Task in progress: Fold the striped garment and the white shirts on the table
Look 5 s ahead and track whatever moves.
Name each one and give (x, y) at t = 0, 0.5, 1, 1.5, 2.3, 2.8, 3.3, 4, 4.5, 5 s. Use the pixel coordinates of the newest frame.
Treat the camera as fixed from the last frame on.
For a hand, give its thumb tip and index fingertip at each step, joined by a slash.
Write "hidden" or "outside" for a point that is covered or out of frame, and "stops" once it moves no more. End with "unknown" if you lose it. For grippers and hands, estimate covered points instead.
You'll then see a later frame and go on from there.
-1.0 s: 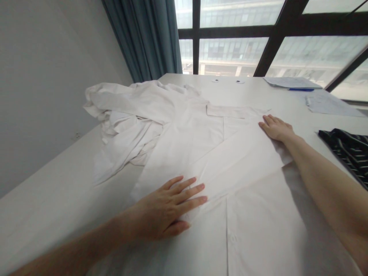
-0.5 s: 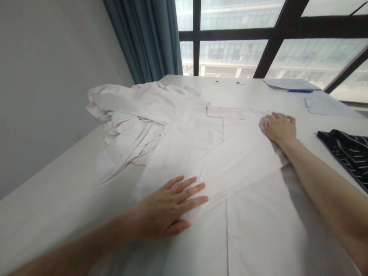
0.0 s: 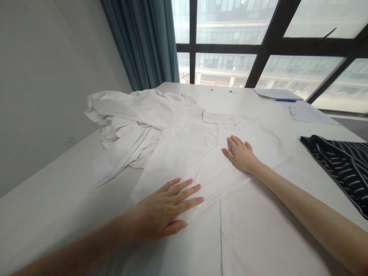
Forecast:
left hand: (183, 223)/(203, 202) (184, 223)/(203, 202) (187, 220)/(200, 195) (180, 186)/(189, 177) (114, 84)/(122, 79) (180, 160)/(190, 165) (172, 143)/(180, 131) (169, 142)/(181, 133) stops
right hand: (223, 150)/(226, 141) (240, 132)/(244, 127) (254, 136)/(252, 132) (264, 149)/(260, 144) (264, 149)/(260, 145) (256, 153)/(248, 149) (274, 191)/(269, 183) (298, 212)/(285, 208) (283, 240)/(283, 239) (292, 237)/(288, 242)

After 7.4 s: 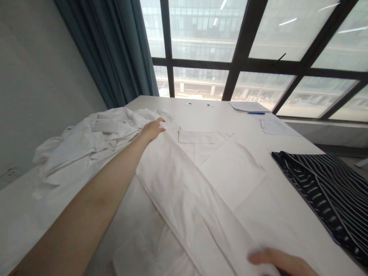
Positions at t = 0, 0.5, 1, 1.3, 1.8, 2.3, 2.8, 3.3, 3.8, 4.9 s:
white button-up shirt: (194, 218) (195, 215) (196, 221) (195, 231) (195, 240) (195, 242) stops
left hand: (164, 129)/(165, 122) (173, 153)/(169, 142) (171, 155)/(174, 147) (192, 216)/(199, 192) (202, 249)/(213, 223) (193, 229)/(207, 216) (154, 230)/(160, 212) (136, 240)/(144, 227) (137, 240)/(145, 235) (208, 234)/(214, 220)

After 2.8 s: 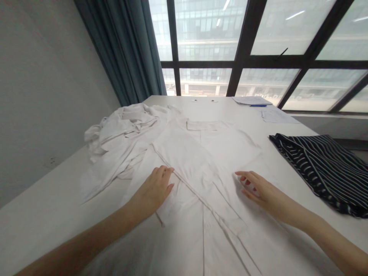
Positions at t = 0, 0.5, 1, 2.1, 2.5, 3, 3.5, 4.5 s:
left hand: (173, 182)/(176, 173) (162, 184)/(166, 180) (162, 186)/(167, 185) (211, 184)/(216, 175) (213, 179)/(213, 181) (205, 175)/(212, 180) (198, 163)/(206, 162) (162, 122)/(160, 123)
right hand: (242, 188)/(235, 175) (232, 172)/(227, 168) (231, 175)/(226, 170) (231, 194)/(234, 199) (226, 187)/(232, 197) (227, 182)/(222, 181) (223, 191)/(217, 185) (233, 174)/(229, 170)

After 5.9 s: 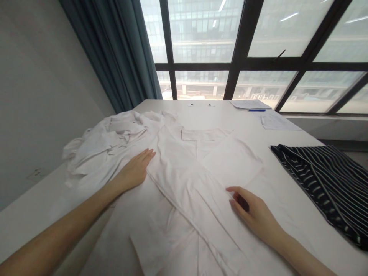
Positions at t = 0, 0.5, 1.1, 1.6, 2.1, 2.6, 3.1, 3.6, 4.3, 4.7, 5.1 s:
white button-up shirt: (198, 214) (198, 216) (198, 217) (199, 216) (197, 214) (197, 210) (198, 208) (198, 213) (198, 226) stops
left hand: (141, 168)/(154, 153) (141, 151)/(147, 146) (149, 163)/(159, 155) (142, 167)/(158, 161) (167, 135)/(171, 130) (165, 128)/(167, 128) (180, 153)/(178, 144) (177, 146)/(170, 137) (197, 199)/(204, 186) (198, 204)/(203, 207) (195, 204)/(204, 209)
right hand: (233, 200)/(228, 194) (232, 201)/(227, 195) (235, 201)/(228, 188) (238, 213)/(231, 190) (241, 239)/(223, 222) (238, 229)/(234, 233) (227, 218)/(214, 204) (219, 232)/(209, 204) (227, 239)/(220, 229) (229, 235)/(229, 241) (227, 236)/(228, 240)

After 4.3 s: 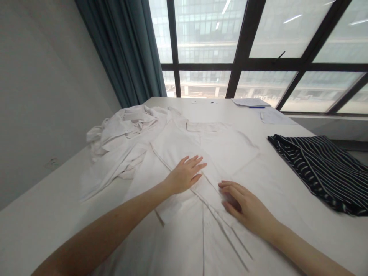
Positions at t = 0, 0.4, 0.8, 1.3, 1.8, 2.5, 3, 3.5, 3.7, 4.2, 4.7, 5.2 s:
left hand: (201, 174)/(207, 166) (202, 177)/(207, 180) (200, 177)/(208, 182) (200, 174)/(205, 178) (203, 176)/(209, 172) (200, 181)/(208, 181) (200, 177)/(206, 179) (195, 170)/(202, 173) (193, 171)/(203, 176) (191, 170)/(205, 175) (191, 167)/(201, 173) (193, 171)/(207, 170)
right hand: (226, 202)/(221, 195) (228, 197)/(228, 202) (227, 198)/(227, 201) (231, 197)/(230, 200) (227, 199)/(224, 199) (226, 202)/(217, 189) (226, 205)/(215, 197) (226, 204)/(215, 197) (227, 204)/(215, 197) (226, 203)/(214, 192) (227, 204)/(214, 194) (227, 206)/(213, 199)

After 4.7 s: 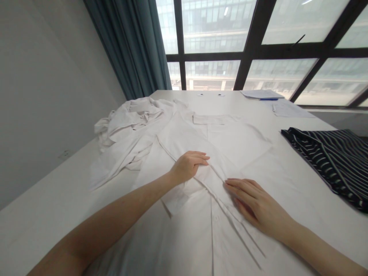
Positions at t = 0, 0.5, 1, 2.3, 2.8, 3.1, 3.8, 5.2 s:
left hand: (198, 160)/(208, 166) (200, 164)/(216, 163) (204, 175)/(216, 174) (204, 162)/(210, 159) (205, 161)/(205, 162) (202, 160)/(202, 163) (213, 181)/(218, 168) (184, 142)/(182, 134)
right hand: (236, 198)/(222, 188) (237, 201)/(221, 193) (242, 192)/(228, 189) (236, 196)/(222, 185) stops

